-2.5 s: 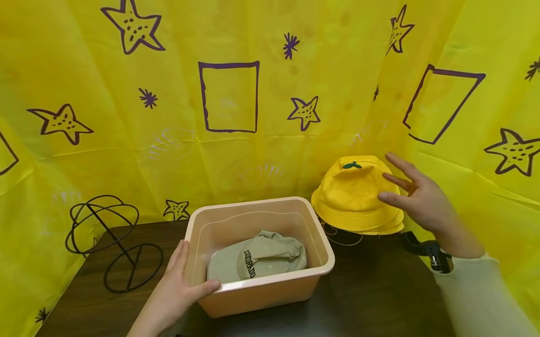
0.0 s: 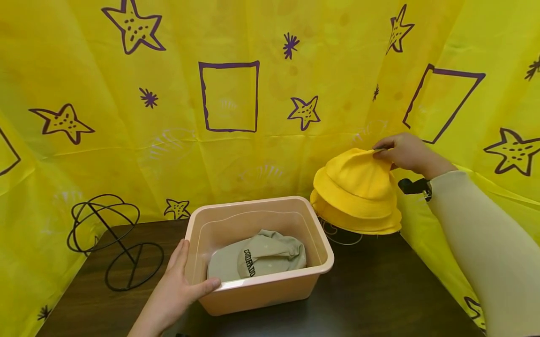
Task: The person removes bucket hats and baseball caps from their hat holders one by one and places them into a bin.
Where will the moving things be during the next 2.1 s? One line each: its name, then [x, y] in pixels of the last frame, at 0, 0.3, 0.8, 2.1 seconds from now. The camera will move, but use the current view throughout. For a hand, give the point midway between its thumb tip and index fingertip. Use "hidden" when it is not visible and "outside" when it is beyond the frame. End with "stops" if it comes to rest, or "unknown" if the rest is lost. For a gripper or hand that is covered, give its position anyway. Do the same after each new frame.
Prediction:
yellow bucket hat with green sprout: [357, 183] [368, 168] [383, 139] [309, 103]
right hand: [371, 154] [391, 140] [411, 116] [345, 69]

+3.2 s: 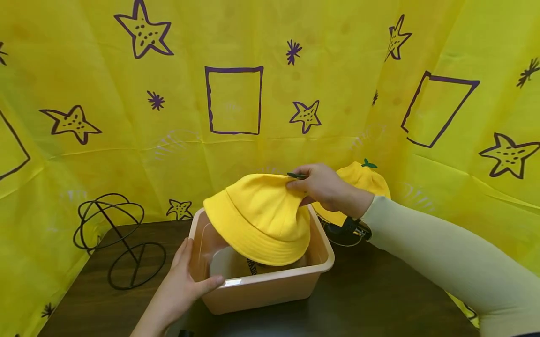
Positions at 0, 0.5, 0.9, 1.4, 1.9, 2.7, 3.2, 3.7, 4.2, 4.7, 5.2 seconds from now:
yellow bucket hat with green sprout: [262, 217] [262, 232] [256, 244] [249, 249] [245, 253] [242, 258] stops
right hand: [283, 185] [282, 206] [271, 219] [255, 237] [254, 258] [250, 270] [247, 274] [244, 274] stops

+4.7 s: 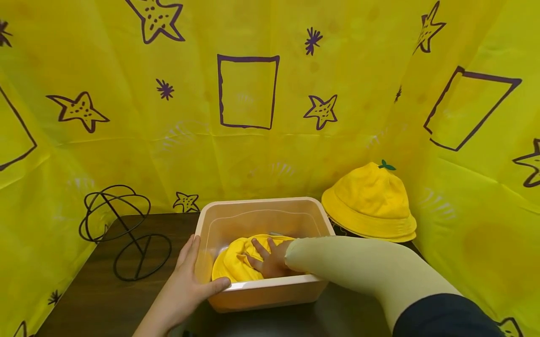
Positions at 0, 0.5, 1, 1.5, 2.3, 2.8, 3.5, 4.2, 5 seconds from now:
yellow bucket hat with green sprout: [245, 259] [245, 259] [260, 258] [266, 255] stops
yellow bucket hat with green sprout: [370, 199] [370, 199] [370, 199] [370, 199] [370, 199] [370, 199] [371, 203] [370, 202] [376, 190]
right hand: [248, 274] [247, 273] [257, 261] [283, 219] [371, 151] [370, 167] [367, 180] [371, 179] [391, 164]

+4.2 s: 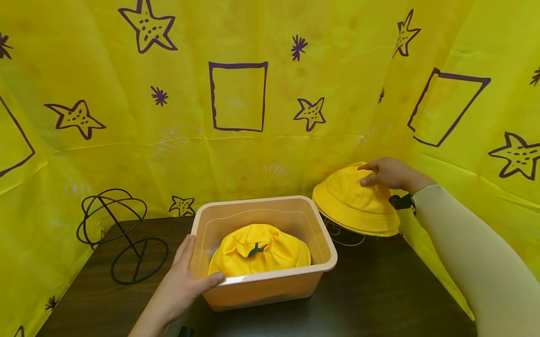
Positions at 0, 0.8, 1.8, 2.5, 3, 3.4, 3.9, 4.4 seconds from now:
yellow bucket hat with green sprout: [357, 197] [362, 185] [374, 155] [369, 142] [358, 131] [342, 126] [315, 139] [276, 187]
right hand: [358, 176] [376, 161] [394, 131] [391, 116] [383, 104] [369, 100] [345, 108] [299, 153]

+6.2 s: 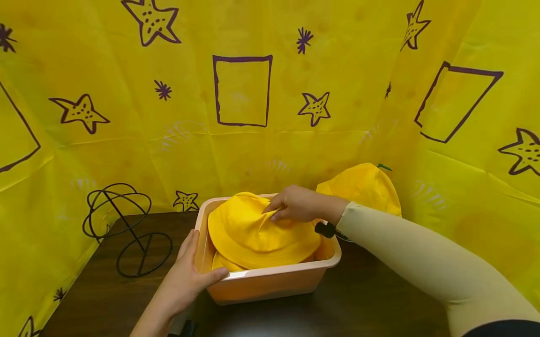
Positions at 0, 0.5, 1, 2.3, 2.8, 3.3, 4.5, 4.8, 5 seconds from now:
yellow bucket hat with green sprout: [262, 232] [257, 235] [254, 237] [249, 245] [245, 246] [245, 248] [249, 246] [263, 243] [263, 243]
right hand: [263, 219] [253, 226] [249, 238] [252, 258] [252, 264] [252, 264] [248, 259] [246, 241] [251, 230]

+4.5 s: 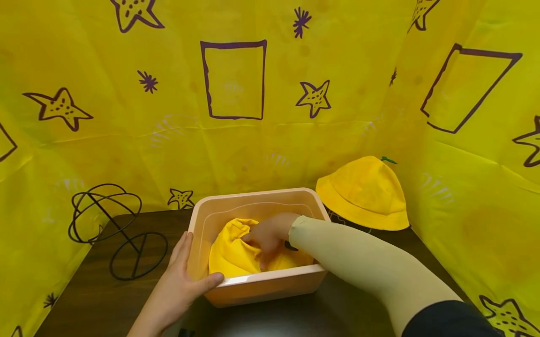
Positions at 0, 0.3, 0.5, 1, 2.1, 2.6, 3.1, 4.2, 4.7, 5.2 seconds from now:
yellow bucket hat with green sprout: [245, 249] [259, 247] stops
right hand: [245, 260] [242, 242] [247, 232] [274, 200] [407, 128] [397, 141] [372, 156] [367, 169] [370, 165] [377, 156]

